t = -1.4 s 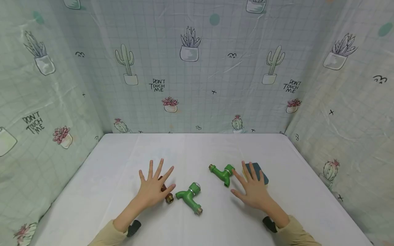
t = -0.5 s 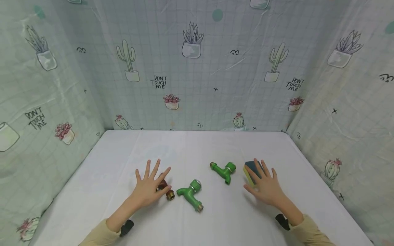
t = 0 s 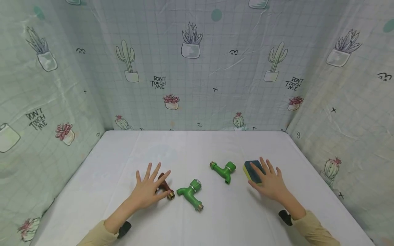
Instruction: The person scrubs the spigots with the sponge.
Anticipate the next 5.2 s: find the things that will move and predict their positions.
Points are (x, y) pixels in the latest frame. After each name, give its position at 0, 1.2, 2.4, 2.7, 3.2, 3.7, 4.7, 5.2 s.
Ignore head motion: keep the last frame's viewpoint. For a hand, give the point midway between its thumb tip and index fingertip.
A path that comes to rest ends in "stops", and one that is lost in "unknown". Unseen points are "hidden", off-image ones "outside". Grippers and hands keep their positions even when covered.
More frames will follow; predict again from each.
brown spigot: (165, 186) (166, 187) (170, 180) (173, 182) (184, 177) (195, 179) (200, 183) (198, 187)
blue and yellow sponge: (254, 171) (252, 170) (255, 172) (254, 172) (246, 176) (230, 179) (218, 182) (215, 180)
left hand: (168, 182) (169, 188) (173, 184) (176, 178) (177, 168) (182, 167) (194, 179) (195, 181)
right hand: (249, 173) (248, 170) (253, 172) (252, 172) (242, 176) (225, 180) (212, 185) (209, 185)

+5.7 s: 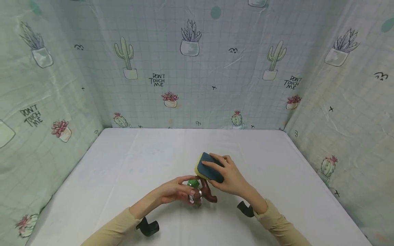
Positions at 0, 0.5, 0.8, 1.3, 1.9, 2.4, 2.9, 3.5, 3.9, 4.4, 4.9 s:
brown spigot: (204, 192) (201, 189) (197, 183) (198, 180) (206, 189) (200, 188) (198, 180) (198, 181) (195, 183) (196, 183) (201, 181)
blue and yellow sponge: (210, 169) (210, 175) (215, 181) (219, 183) (213, 169) (213, 175) (220, 181) (217, 182) (214, 184) (216, 181) (226, 181)
left hand: (197, 184) (192, 180) (190, 177) (189, 174) (196, 181) (193, 178) (189, 175) stops
right hand: (205, 173) (205, 180) (211, 187) (213, 190) (208, 175) (208, 180) (215, 188) (212, 190) (209, 192) (210, 189) (221, 188)

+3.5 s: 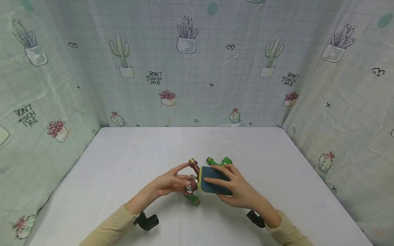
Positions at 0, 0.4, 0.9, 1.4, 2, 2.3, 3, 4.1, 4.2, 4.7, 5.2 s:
brown spigot: (196, 179) (193, 181) (195, 182) (199, 179) (204, 191) (204, 192) (203, 189) (199, 183) (199, 183) (200, 182) (198, 178)
blue and yellow sponge: (215, 180) (212, 182) (214, 179) (224, 179) (217, 173) (214, 174) (216, 173) (219, 167) (219, 166) (219, 167) (215, 173)
left hand: (189, 173) (191, 174) (190, 174) (188, 174) (195, 182) (199, 185) (198, 180) (200, 183) (200, 182) (200, 181) (199, 178)
right hand: (210, 188) (207, 190) (209, 188) (219, 186) (212, 181) (209, 180) (212, 179) (214, 171) (215, 170) (214, 174) (211, 176)

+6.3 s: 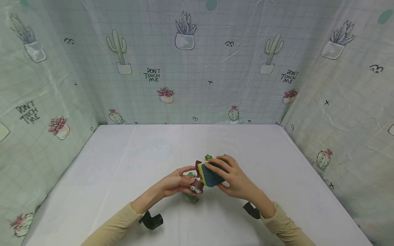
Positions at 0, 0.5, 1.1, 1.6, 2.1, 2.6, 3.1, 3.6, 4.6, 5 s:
brown spigot: (198, 179) (200, 183) (198, 171) (197, 167) (198, 169) (197, 174) (196, 179) (199, 178) (201, 187) (201, 188)
blue and yellow sponge: (212, 174) (213, 172) (220, 170) (226, 169) (218, 172) (214, 174) (213, 176) (218, 174) (220, 169) (217, 169)
left hand: (196, 174) (197, 179) (193, 171) (191, 167) (193, 168) (192, 167) (189, 166) (189, 168) (194, 186) (200, 180)
right hand: (210, 176) (211, 174) (217, 172) (222, 171) (214, 174) (210, 176) (209, 179) (215, 176) (217, 171) (213, 172)

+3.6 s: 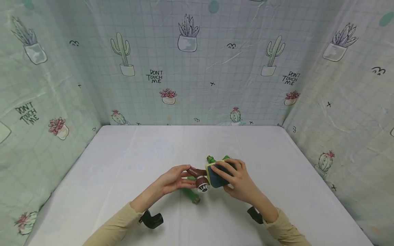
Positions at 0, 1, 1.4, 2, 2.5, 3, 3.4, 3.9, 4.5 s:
brown spigot: (201, 178) (203, 187) (203, 188) (201, 189) (196, 182) (194, 175) (194, 174) (195, 180) (195, 177)
blue and yellow sponge: (220, 174) (222, 169) (219, 169) (219, 170) (218, 173) (214, 180) (214, 180) (214, 174) (213, 174)
left hand: (191, 169) (196, 186) (202, 181) (200, 181) (195, 173) (193, 167) (193, 168) (195, 173) (194, 170)
right hand: (217, 177) (219, 171) (215, 172) (215, 174) (213, 177) (210, 186) (211, 185) (209, 178) (209, 179)

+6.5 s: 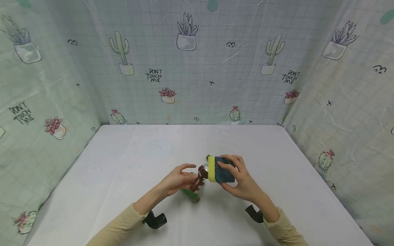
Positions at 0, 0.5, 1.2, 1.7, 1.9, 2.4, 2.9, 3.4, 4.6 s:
brown spigot: (200, 178) (203, 178) (205, 183) (204, 185) (203, 187) (203, 188) (201, 187) (202, 187) (198, 179)
left hand: (197, 174) (202, 179) (202, 181) (204, 183) (204, 185) (202, 185) (200, 186) (199, 185) (200, 176)

